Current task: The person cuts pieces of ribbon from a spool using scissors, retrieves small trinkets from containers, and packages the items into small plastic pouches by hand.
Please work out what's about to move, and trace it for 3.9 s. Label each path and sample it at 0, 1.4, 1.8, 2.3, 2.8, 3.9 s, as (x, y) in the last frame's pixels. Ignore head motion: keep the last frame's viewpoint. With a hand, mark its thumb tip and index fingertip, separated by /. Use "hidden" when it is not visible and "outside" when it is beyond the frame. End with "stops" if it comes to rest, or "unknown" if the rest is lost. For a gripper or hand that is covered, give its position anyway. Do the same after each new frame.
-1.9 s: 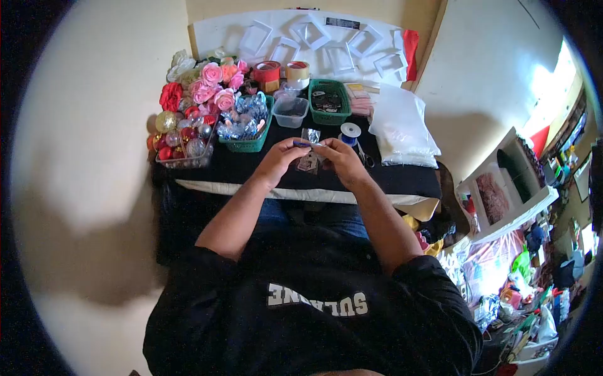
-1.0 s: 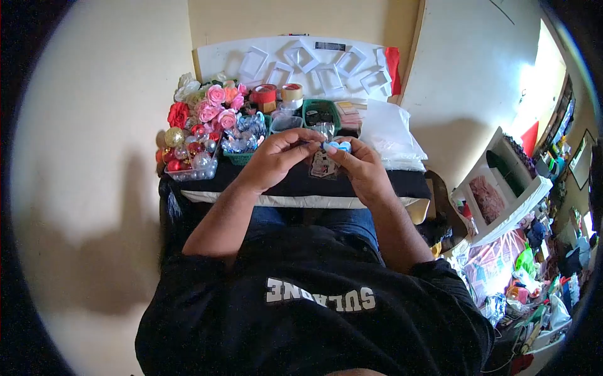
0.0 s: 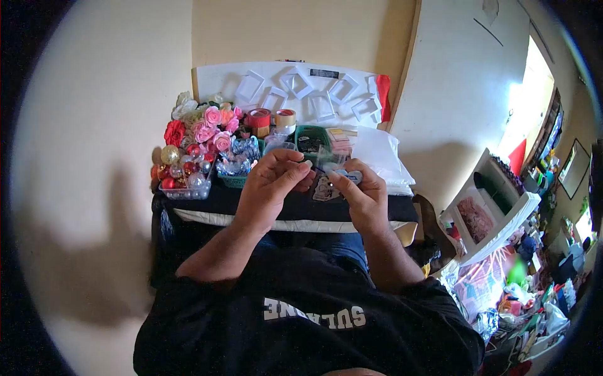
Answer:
clear pouch with trinket and blue ribbon: (327, 179) (315, 189) (311, 192) (307, 194) (298, 202) (232, 151)
left hand: (299, 165)/(300, 156) (306, 181)/(310, 181) (302, 178)/(304, 181) (298, 183)/(299, 184) (289, 195)/(291, 196) (245, 168)/(240, 156)
right hand: (336, 174)/(336, 171) (324, 183)/(326, 179) (325, 181)/(323, 175) (314, 182)/(313, 182) (304, 192)/(304, 194) (257, 275)/(253, 271)

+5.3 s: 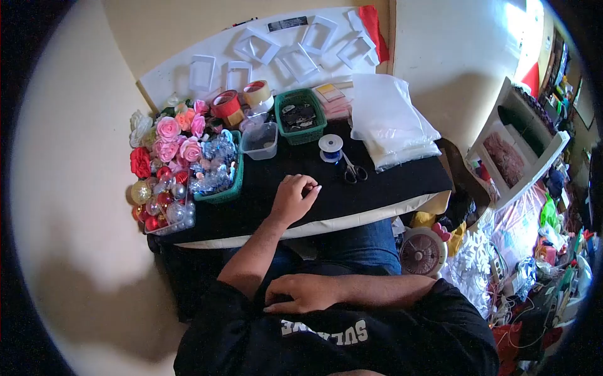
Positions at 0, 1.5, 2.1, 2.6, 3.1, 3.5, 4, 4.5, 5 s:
small white keychain trinket: hidden hidden hidden (305, 152) (297, 177) (292, 175) stops
small clear plastic pouch: hidden hidden hidden hidden hidden hidden hidden (350, 167) (281, 177)
left hand: (317, 189)/(312, 186) (296, 131)/(292, 130) (295, 129)/(298, 126) (301, 159)/(297, 154) (303, 189)/(293, 181) (302, 191)/(292, 181) (300, 190)/(292, 181) (302, 186)/(287, 166) (279, 173)/(282, 176)
right hand: (273, 311)/(269, 305) (352, 175)/(356, 171) (350, 175)/(356, 172) (351, 173)/(356, 170) (367, 153)/(374, 139) (378, 151)/(385, 143) (384, 139)/(386, 137) (368, 157)/(361, 161) (364, 149)/(374, 141)

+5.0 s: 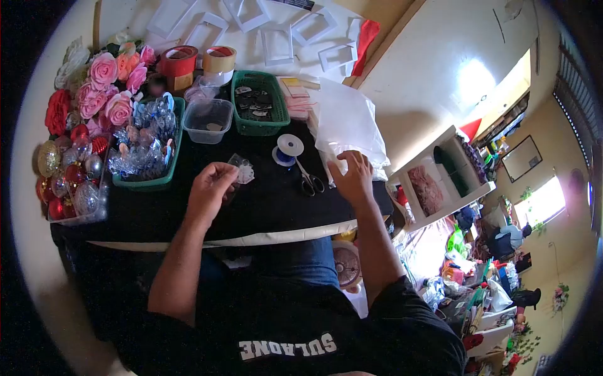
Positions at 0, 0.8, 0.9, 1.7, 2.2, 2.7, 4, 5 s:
small white keychain trinket: (245, 174) (245, 174) (245, 174) (252, 173) (267, 160) (266, 166) (250, 168) (242, 177)
small clear plastic pouch: (235, 175) (229, 172) (230, 172) (240, 178) (247, 181) (252, 187) (244, 192) (238, 190)
left hand: (235, 170)/(235, 173) (226, 167)/(226, 167) (230, 169)/(229, 170) (235, 173)/(243, 178) (242, 175)/(243, 174) (246, 181)/(245, 181) (244, 182)/(242, 180) (239, 181)/(238, 178)
right hand: (331, 162)/(342, 156) (318, 165)/(337, 149) (290, 175)/(302, 157) (253, 172)/(261, 165) (270, 156)/(270, 155) (268, 159)/(264, 160) (255, 169)/(259, 159) (248, 183)/(253, 175)

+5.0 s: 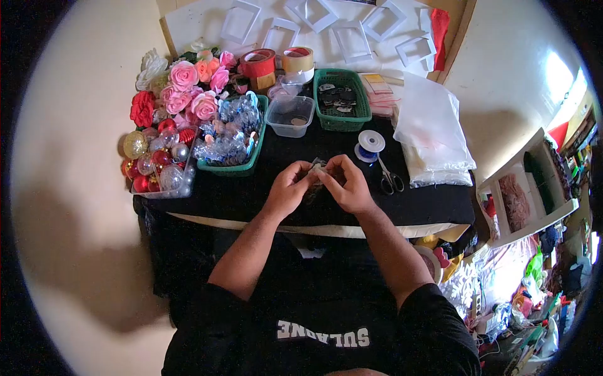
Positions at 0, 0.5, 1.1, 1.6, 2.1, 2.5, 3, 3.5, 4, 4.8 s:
small white keychain trinket: (318, 169) (320, 171) (322, 174) (317, 176) (315, 174) (314, 175) (320, 170) (313, 174) (315, 175) (324, 182)
small clear plastic pouch: (314, 181) (316, 183) (318, 184) (314, 184) (310, 184) (309, 184) (320, 167) (319, 170) (320, 167) (327, 175)
left hand: (316, 172)/(316, 170) (318, 173)/(317, 173) (322, 176)/(319, 174) (317, 170)/(317, 172) (312, 168)/(316, 173) (310, 166)/(315, 173) (308, 165)/(311, 166) (309, 168)/(312, 167) (306, 170)/(308, 168) (374, 337)/(426, 279)
right hand: (323, 175)/(328, 168) (325, 171)/(331, 159) (333, 165)/(334, 151) (325, 172)/(331, 167) (318, 179)/(328, 166) (317, 179)/(324, 172) (330, 166)/(332, 166) (325, 172)/(323, 174) (333, 166)/(335, 161) (395, 190)/(402, 181)

